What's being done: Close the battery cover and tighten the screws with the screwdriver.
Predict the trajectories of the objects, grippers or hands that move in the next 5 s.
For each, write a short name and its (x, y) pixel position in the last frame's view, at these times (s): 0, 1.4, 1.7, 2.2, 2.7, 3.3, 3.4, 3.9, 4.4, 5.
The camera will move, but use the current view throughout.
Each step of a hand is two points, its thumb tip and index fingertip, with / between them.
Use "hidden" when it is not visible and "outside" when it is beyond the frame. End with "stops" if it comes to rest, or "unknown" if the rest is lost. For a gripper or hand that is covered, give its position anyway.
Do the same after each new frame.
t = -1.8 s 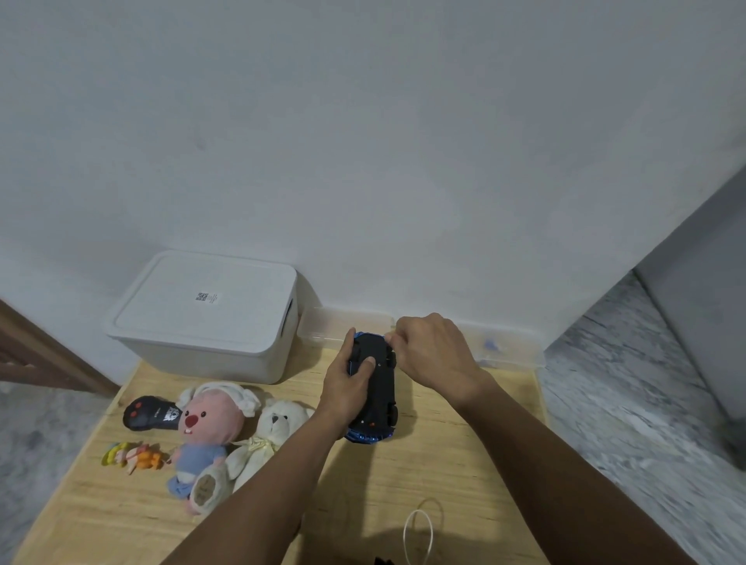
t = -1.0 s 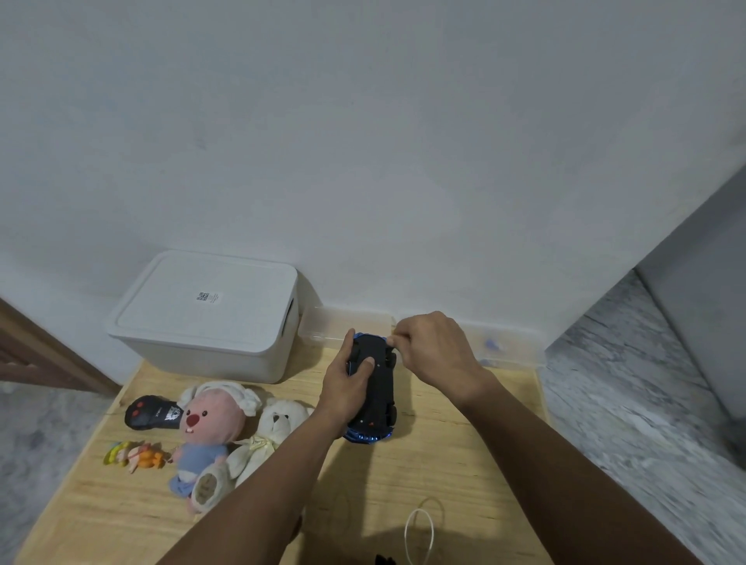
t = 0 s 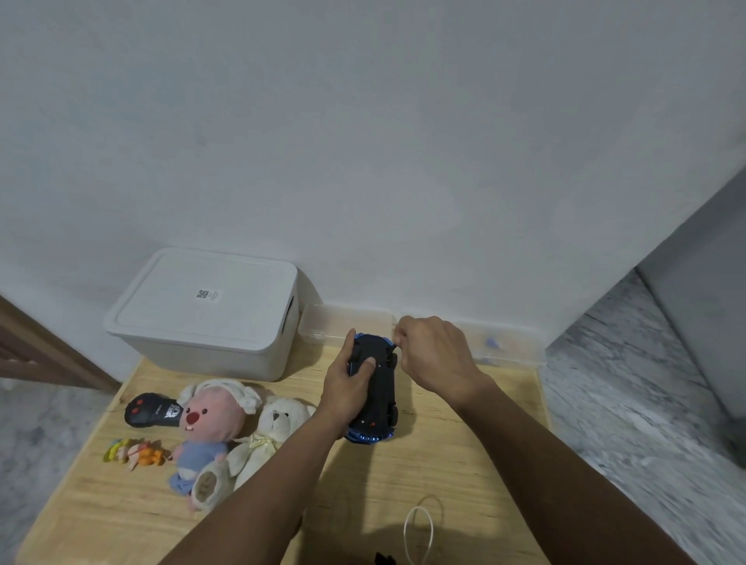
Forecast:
left hand: (372, 358)/(354, 328) (373, 363)/(357, 329) (374, 361)/(359, 326) (373, 355)/(358, 320) (374, 358)/(359, 323) (374, 360)/(360, 324) (375, 359)/(361, 324) (373, 372)/(359, 325) (371, 369)/(358, 323) (374, 375)/(361, 329)
right hand: (400, 332)/(400, 333) (393, 354)/(395, 355) (395, 364)/(392, 357) (399, 361)/(396, 351) (389, 356)/(394, 352) (389, 357)/(393, 351) (393, 365)/(393, 354) (389, 352)/(399, 356) (409, 366)/(397, 362) (391, 351)/(398, 358)

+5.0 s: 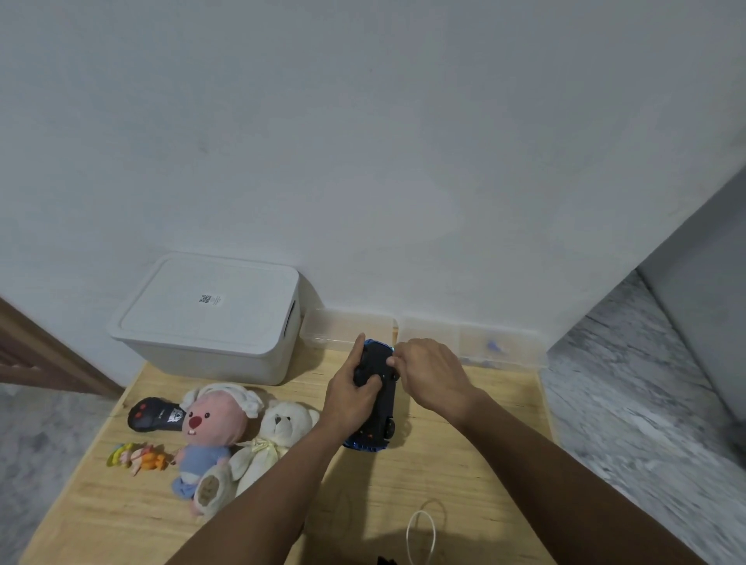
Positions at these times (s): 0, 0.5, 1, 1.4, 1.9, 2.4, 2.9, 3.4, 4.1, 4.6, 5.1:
small screwdriver: hidden hidden (395, 350) (396, 350) (396, 356) (396, 355) (396, 355) (399, 352) (399, 356) (396, 370) (400, 353)
left hand: (376, 378)/(362, 333) (372, 374)/(358, 329) (371, 370)/(357, 327) (371, 371)/(357, 328) (372, 372)/(358, 329) (370, 373)/(356, 330) (372, 372)/(356, 329) (371, 374)/(355, 331) (371, 373)/(356, 330) (365, 379)/(359, 341) (368, 382)/(370, 366)
right hand: (392, 354)/(399, 362) (398, 359)/(398, 360) (403, 350)/(392, 340) (399, 339)/(402, 348) (401, 334)/(417, 356) (402, 342)/(404, 354) (397, 344)/(398, 349) (399, 345)/(403, 350) (408, 347)/(403, 346) (412, 360)/(405, 366) (405, 343)/(393, 362)

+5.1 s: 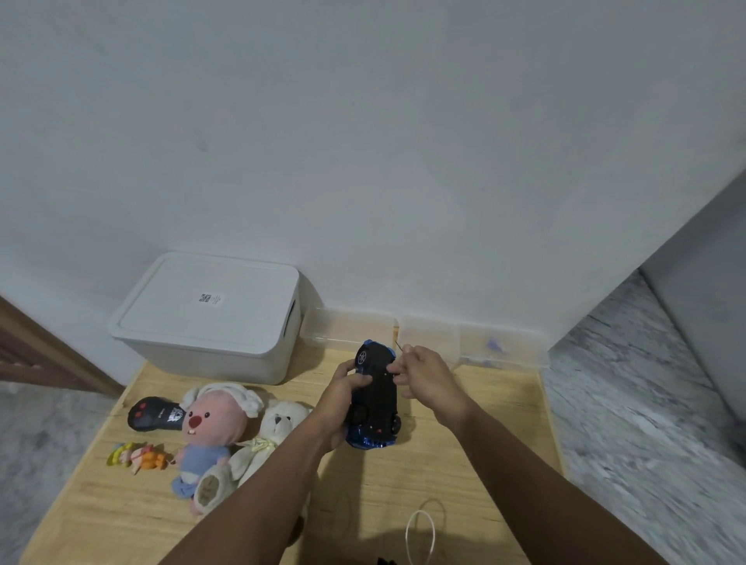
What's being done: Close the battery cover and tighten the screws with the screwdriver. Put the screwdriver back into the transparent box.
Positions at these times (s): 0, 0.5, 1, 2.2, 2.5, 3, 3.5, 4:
blue toy car: (374, 395) (374, 403) (379, 416) (378, 431) stops
small screwdriver: (401, 353) (403, 364) hidden (376, 363) (371, 360) (368, 341) (373, 329) (373, 329)
left hand: (369, 382)/(371, 366) (367, 395)/(367, 370) (384, 407)/(371, 391) (334, 335)/(332, 337) (336, 319)/(333, 331) (333, 309)/(341, 309) (336, 320)/(330, 317) (318, 347)/(329, 330)
right hand: (406, 343)/(393, 361) (402, 365)/(392, 374) (402, 400)/(388, 401) (382, 359)/(379, 361) (380, 358)/(375, 354) (379, 345)/(379, 340) (394, 337)/(390, 328) (389, 345)/(379, 339)

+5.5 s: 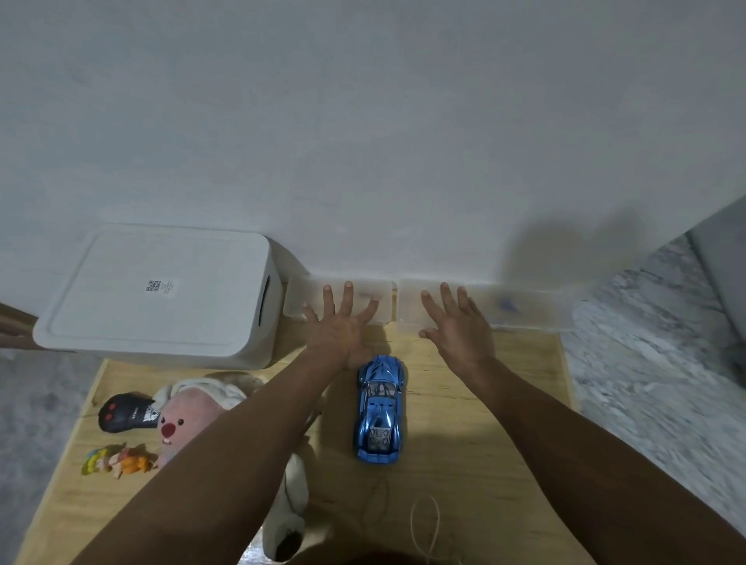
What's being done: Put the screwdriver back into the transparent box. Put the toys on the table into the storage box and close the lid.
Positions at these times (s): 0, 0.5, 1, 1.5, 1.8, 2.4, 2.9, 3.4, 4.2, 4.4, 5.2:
left hand: (380, 352)/(374, 294) (384, 356)/(380, 295) (388, 357)/(382, 294) (355, 329)/(359, 280) (309, 281)/(306, 252) (98, 285)/(78, 260) (43, 303)/(48, 308) (90, 329)/(53, 326) (99, 333)/(80, 325) (103, 327)/(76, 324) (76, 309)/(76, 312)
right hand: (424, 327)/(427, 287) (416, 323)/(438, 281) (450, 318)/(490, 297) (452, 314)/(476, 291) (376, 289)/(393, 266) (213, 315)/(236, 298) (243, 323)/(245, 310) (231, 333)/(249, 313) (237, 326)/(247, 313) (223, 337)/(237, 323) (234, 322)/(241, 312)

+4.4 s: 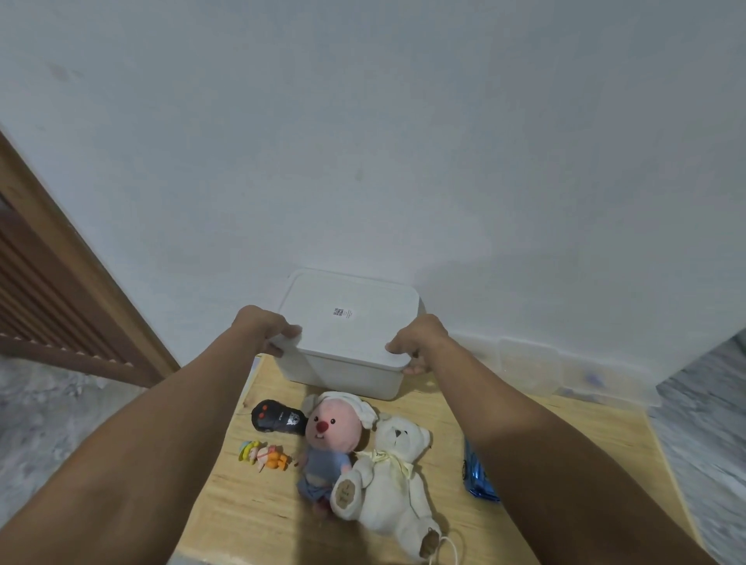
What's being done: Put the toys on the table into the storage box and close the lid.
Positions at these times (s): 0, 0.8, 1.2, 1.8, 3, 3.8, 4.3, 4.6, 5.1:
white storage box lid: (345, 315) (346, 311) (345, 299) (400, 303) (620, 500) (601, 482) stops
white teddy bear: (388, 483) (388, 483) (388, 483) (388, 483) (388, 483) (388, 483) (388, 483) (389, 491) (417, 480)
left hand: (300, 333)/(276, 330) (288, 317)/(282, 320) (274, 295)/(265, 302) (332, 300)/(317, 304) (554, 520)/(538, 508) (541, 489)/(523, 489) (351, 419)/(342, 399) (348, 435)/(335, 410) (342, 440)/(336, 428)
right hand: (387, 352)/(399, 342) (396, 342)/(401, 335) (406, 320)/(412, 315) (473, 332)/(482, 324) (734, 557)/(725, 550) (639, 475)/(639, 474) (437, 444)/(443, 438) (379, 448)/(399, 439) (393, 440)/(410, 431)

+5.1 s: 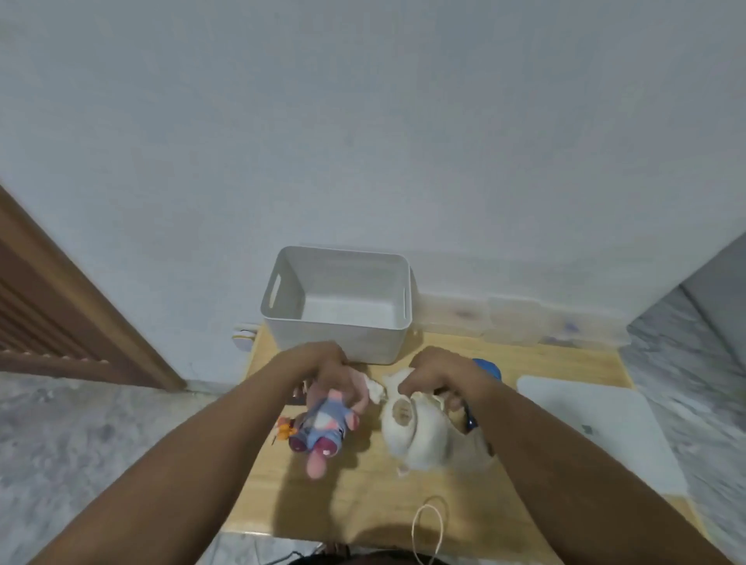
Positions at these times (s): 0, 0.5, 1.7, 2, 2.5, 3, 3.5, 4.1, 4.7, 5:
pink plush toy in blue outfit: (330, 414) (315, 271) (322, 307) (318, 304) (309, 303) stops
white teddy bear: (429, 429) (382, 278) (357, 312) (354, 310) (354, 302) stops
black remote control: (298, 394) (298, 394) (298, 394) (298, 394) (298, 394) (298, 394) (278, 390) (265, 292) (365, 305) (361, 319)
orange and yellow figure keychain: (283, 430) (283, 430) (283, 430) (283, 430) (283, 430) (283, 430) (279, 434) (254, 362) (306, 273) (316, 275)
left hand: (354, 402)/(345, 392) (336, 258)/(313, 231) (325, 294)/(311, 289) (317, 289)/(308, 283) (289, 291)/(284, 288) (261, 405)/(257, 396) (264, 436)/(265, 424) (236, 366)/(238, 353) (296, 271)/(300, 257) (317, 267)/(313, 251)
right hand: (403, 396)/(416, 387) (372, 242)/(388, 211) (350, 303)/(368, 281) (356, 288)/(364, 276) (342, 296)/(341, 289) (299, 375)/(294, 367) (295, 400)/(285, 376) (270, 312)/(271, 278) (369, 314)/(370, 296) (375, 312)/(364, 306)

